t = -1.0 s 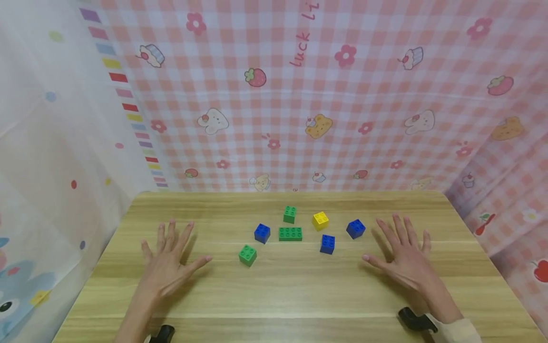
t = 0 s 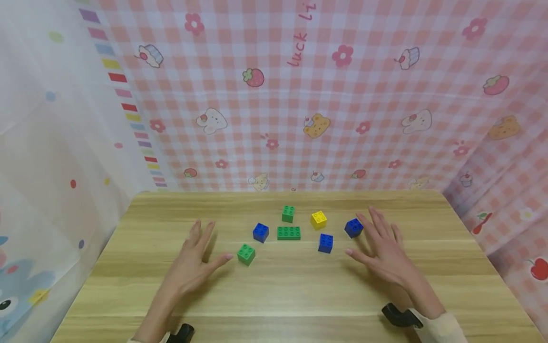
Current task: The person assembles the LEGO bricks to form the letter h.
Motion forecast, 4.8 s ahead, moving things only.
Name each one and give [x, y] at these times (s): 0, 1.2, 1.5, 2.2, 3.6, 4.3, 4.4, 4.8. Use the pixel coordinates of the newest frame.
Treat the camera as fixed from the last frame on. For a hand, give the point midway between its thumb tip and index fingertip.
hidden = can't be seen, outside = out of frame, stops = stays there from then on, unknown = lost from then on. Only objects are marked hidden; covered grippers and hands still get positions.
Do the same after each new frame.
small green square brick: [247, 253] [246, 253] [247, 253] [250, 253] [259, 254] [269, 254] [271, 254] [275, 254]
blue square brick: [325, 243] [325, 243] [326, 243] [323, 244] [321, 244] [314, 243] [314, 243] [309, 243]
left hand: [223, 234] [246, 244] [250, 248] [252, 250] [260, 250] [270, 251] [271, 251] [275, 251]
right hand: [348, 229] [324, 231] [320, 235] [318, 240] [315, 240] [309, 239] [308, 239] [304, 238]

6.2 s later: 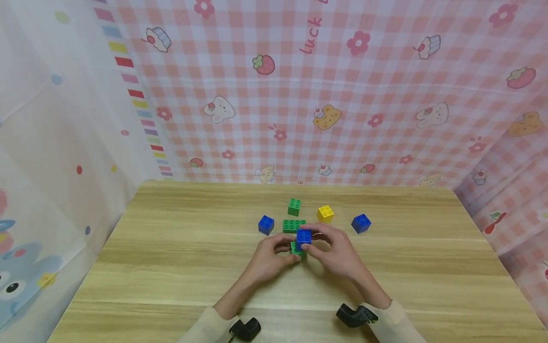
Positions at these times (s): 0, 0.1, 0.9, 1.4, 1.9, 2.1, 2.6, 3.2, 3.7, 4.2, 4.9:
blue square brick: [304, 238] [304, 238] [301, 242] [301, 243] [301, 244] [301, 244] [301, 243] [299, 240] [297, 236] [295, 229] [295, 227]
left hand: [297, 244] [298, 244] [299, 244] [299, 245] [299, 245] [299, 245] [300, 244] [297, 241] [295, 236] [292, 230] [289, 223]
right hand: [299, 233] [298, 234] [298, 237] [297, 237] [297, 238] [298, 239] [298, 239] [302, 235] [318, 230] [326, 224] [348, 214]

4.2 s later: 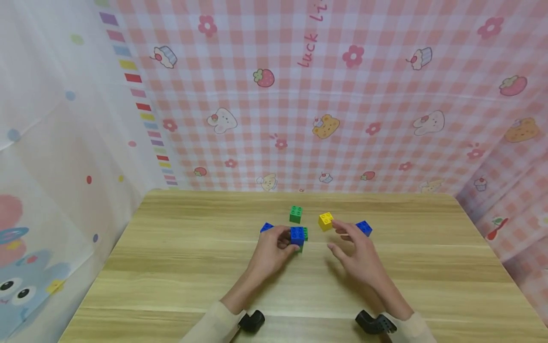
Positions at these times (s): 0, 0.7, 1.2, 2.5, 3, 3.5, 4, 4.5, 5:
blue square brick: [266, 228] [266, 228] [266, 228] [268, 231] [267, 233] [266, 239] [267, 242] [271, 248] [273, 250]
blue square brick: [364, 229] [364, 229] [364, 229] [363, 229] [362, 232] [358, 235] [353, 238] [346, 245] [341, 249]
left hand: [294, 236] [290, 229] [280, 223] [270, 228] [268, 232] [269, 238] [270, 241] [273, 246] [276, 248]
right hand: [327, 230] [348, 220] [355, 219] [357, 225] [356, 227] [353, 229] [348, 233] [341, 240] [335, 244]

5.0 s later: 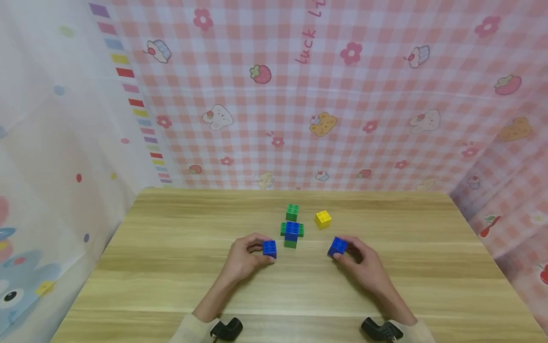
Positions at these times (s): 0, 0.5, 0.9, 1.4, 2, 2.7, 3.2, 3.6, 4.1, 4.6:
blue square brick: [270, 249] [279, 254] [286, 259] [291, 262] [294, 263] [296, 264] stops
blue square brick: [337, 248] [331, 251] [320, 254] [313, 253] [307, 251] [303, 250] [298, 254] stops
left hand: [272, 247] [281, 253] [288, 257] [293, 260] stops
right hand: [332, 242] [324, 246] [314, 250] [308, 249] [302, 245] [298, 246] [295, 249] stops

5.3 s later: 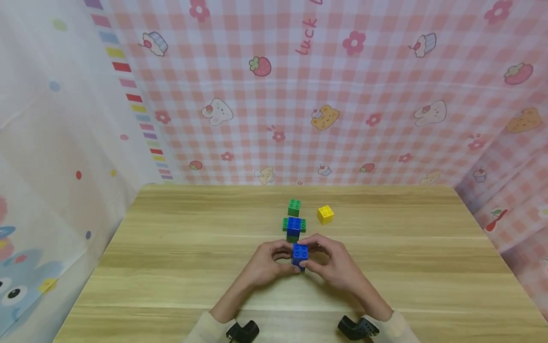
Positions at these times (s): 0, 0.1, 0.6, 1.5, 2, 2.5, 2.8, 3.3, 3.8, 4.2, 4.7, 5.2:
blue square brick: [299, 265] [299, 265] [299, 265] [299, 266] [297, 265] [290, 262] [287, 260] [279, 255] [276, 249] [276, 244] stops
blue square brick: [301, 252] [301, 253] [300, 252] [300, 253] [298, 253] [291, 250] [288, 248] [279, 243] [276, 237] [275, 232] stops
left hand: [297, 256] [297, 256] [297, 256] [298, 256] [296, 256] [288, 255] [285, 254] [278, 249] [276, 242] [275, 238] [274, 235] [275, 234]
right hand: [297, 250] [297, 250] [296, 250] [296, 251] [297, 248] [304, 241] [308, 237] [311, 235] [310, 228] [306, 225] [302, 224] [299, 222]

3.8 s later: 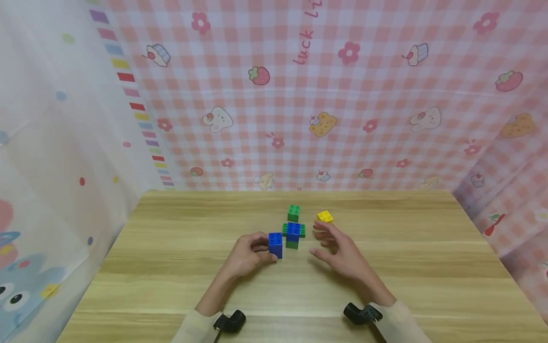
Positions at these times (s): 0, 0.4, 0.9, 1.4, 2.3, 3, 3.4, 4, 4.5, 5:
long flat green brick: [294, 231] [294, 231] [294, 231] [295, 230] [304, 224] [309, 219] [309, 217] [298, 220] [288, 221] [283, 223]
left hand: [275, 247] [274, 243] [274, 239] stops
right hand: [309, 233] [306, 229] [301, 228] [298, 227] [306, 225] [313, 220] [313, 218] [301, 219] [292, 220] [288, 221]

